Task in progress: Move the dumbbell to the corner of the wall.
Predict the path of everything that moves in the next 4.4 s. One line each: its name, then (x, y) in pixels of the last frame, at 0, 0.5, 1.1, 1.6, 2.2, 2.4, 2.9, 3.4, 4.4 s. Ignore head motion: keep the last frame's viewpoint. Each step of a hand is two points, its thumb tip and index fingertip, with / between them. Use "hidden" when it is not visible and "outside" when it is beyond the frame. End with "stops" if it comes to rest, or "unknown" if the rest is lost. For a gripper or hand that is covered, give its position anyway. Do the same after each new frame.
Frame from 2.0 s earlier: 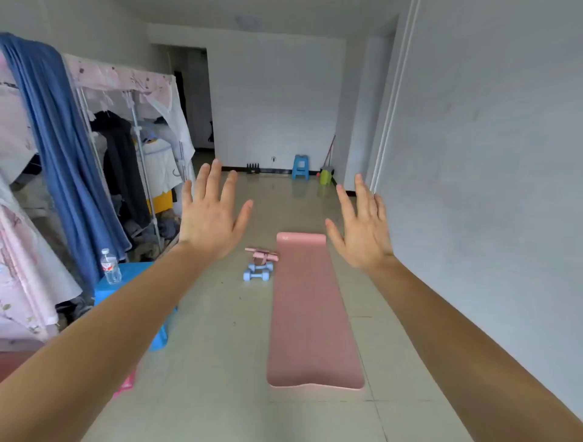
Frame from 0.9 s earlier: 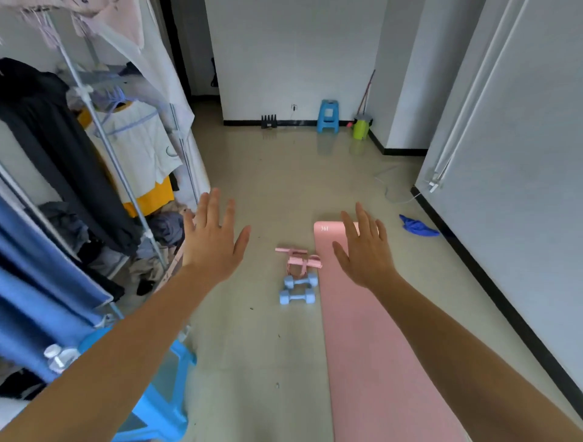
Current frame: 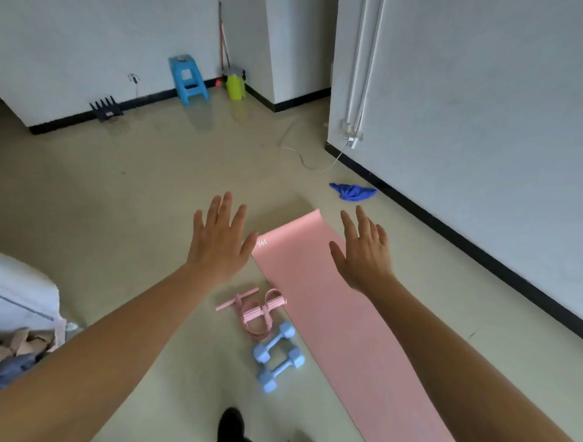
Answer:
light blue dumbbell: (274, 342) (274, 342) (274, 342) (270, 346) (292, 302) (299, 256) (363, 280) hidden hidden
light blue dumbbell: (281, 368) (281, 368) (281, 368) (286, 376) (332, 361) (353, 339) outside hidden hidden
left hand: (251, 229)/(240, 203) (264, 277)/(263, 268) (272, 341)/(268, 333) (273, 349)/(270, 348) (297, 307)/(292, 310) (310, 256)/(303, 265) (388, 281)/(376, 292) unknown
right hand: (333, 242)/(348, 213) (305, 309)/(325, 300) (280, 365)/(291, 371) (282, 370)/(284, 372) (327, 349)/(330, 352) (350, 323)/(353, 328) (435, 440)/outside unknown

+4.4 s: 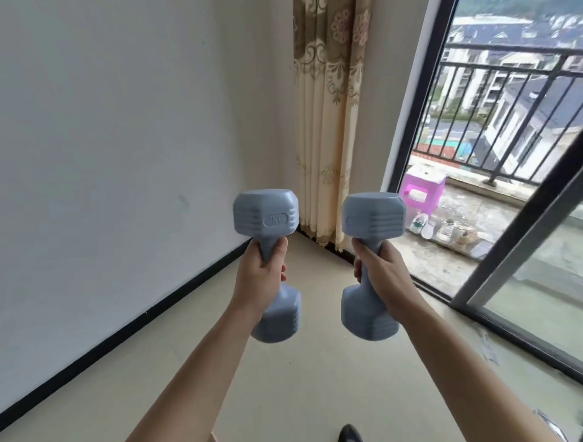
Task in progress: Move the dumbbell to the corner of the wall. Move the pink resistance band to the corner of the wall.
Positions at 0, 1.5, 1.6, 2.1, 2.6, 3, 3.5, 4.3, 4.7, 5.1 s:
light blue dumbbell: (271, 262) (253, 161) (256, 172) (267, 236) (262, 252) (259, 249) (258, 240) (258, 240) (258, 240) hidden
light blue dumbbell: (371, 264) (268, 164) (270, 174) (280, 234) (273, 247) (269, 246) (274, 241) (274, 241) hidden hidden
left hand: (283, 238)/(280, 254) (252, 164)/(255, 168) (254, 174)/(257, 179) (266, 235)/(269, 239) (262, 252)/(262, 255) (260, 247)/(261, 250) (249, 223)/(242, 223) (201, 116)/(183, 108) (201, 137)/(178, 124) (278, 285)/(271, 306)
right hand: (353, 239)/(359, 252) (264, 167)/(263, 169) (266, 176)/(265, 178) (276, 234)/(276, 237) (273, 250)/(271, 248) (270, 248)/(267, 249) (265, 214)/(264, 209) (209, 111)/(202, 96) (191, 124)/(174, 99) (210, 263)/(160, 243)

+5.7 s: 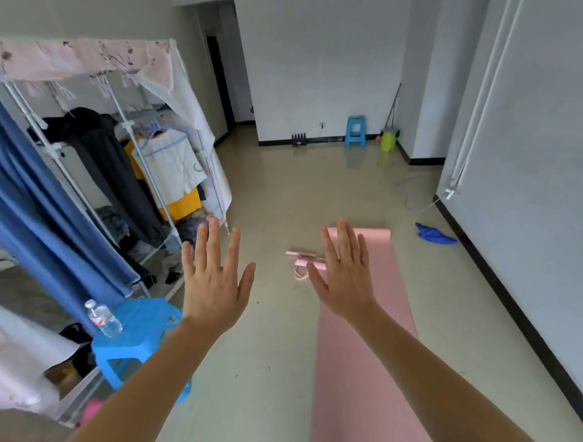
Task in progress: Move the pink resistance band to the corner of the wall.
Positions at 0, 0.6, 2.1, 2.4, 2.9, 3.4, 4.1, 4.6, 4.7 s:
pink pedal resistance band: (306, 263) (306, 263) (306, 263) (306, 263) (306, 263) (304, 244) (325, 153) (309, 141) (301, 145)
left hand: (249, 263)/(230, 231) (229, 175)/(222, 162) (306, 172)/(311, 169) (300, 220)/(306, 218) (292, 259)/(301, 259) (298, 240)/(302, 238) (321, 148)/(325, 143) (312, 134)/(316, 126) (305, 138)/(310, 129)
right hand: (311, 263)/(326, 228) (266, 181)/(273, 163) (316, 183)/(327, 180) (308, 229)/(318, 230) (305, 270)/(315, 268) (305, 253)/(314, 248) (323, 161)/(330, 154) (294, 150)/(301, 137) (281, 156)/(288, 142)

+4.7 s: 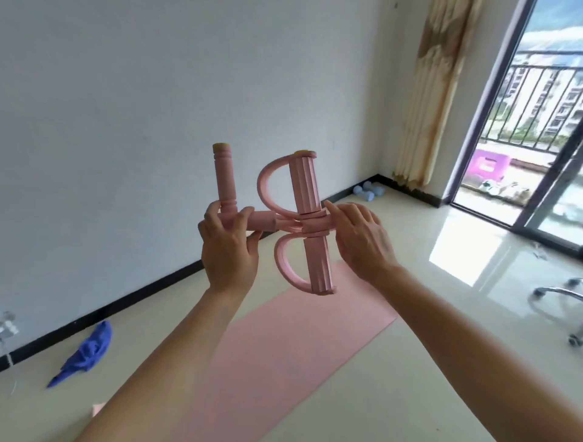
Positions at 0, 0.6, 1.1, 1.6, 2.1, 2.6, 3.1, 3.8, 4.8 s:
pink pedal resistance band: (291, 223) (440, 162) (444, 111) (438, 104) (393, 104) (377, 113) (364, 149) (352, 197) (355, 187)
left hand: (257, 233)/(248, 211) (412, 164)/(409, 150) (424, 115)/(421, 106) (424, 108)/(420, 102) (384, 109)/(379, 105) (369, 119)/(365, 116) (359, 153)/(356, 152) (348, 205)/(344, 204) (344, 127)/(337, 125)
right hand: (345, 230)/(333, 203) (474, 172)/(467, 156) (470, 118)/(467, 108) (454, 111)/(451, 103) (407, 110)/(401, 103) (389, 118)/(383, 114) (376, 151)/(370, 150) (358, 195)/(355, 195) (355, 127)/(353, 124)

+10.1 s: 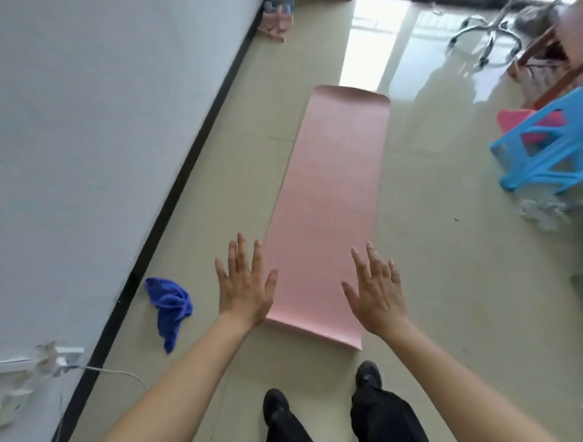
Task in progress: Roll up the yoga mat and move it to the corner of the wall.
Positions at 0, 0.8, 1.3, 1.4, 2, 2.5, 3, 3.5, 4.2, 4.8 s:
pink yoga mat: (331, 200) (314, 278) (315, 273) (315, 274) stops
left hand: (274, 269)/(253, 241) (302, 340)/(302, 322) (310, 314)/(297, 314) (310, 313)/(298, 313) (312, 302)/(301, 305) (310, 295)/(301, 297) (311, 307)/(305, 301) (317, 291)/(312, 286) (309, 307)/(316, 287) (310, 298)/(314, 288)
right hand: (343, 283)/(356, 248) (318, 349)/(321, 336) (321, 314)/(327, 319) (323, 313)/(328, 321) (326, 307)/(328, 313) (326, 300)/(328, 300) (328, 301)/(331, 306) (322, 317)/(334, 295) (328, 313)/(336, 294) (333, 301)/(339, 291)

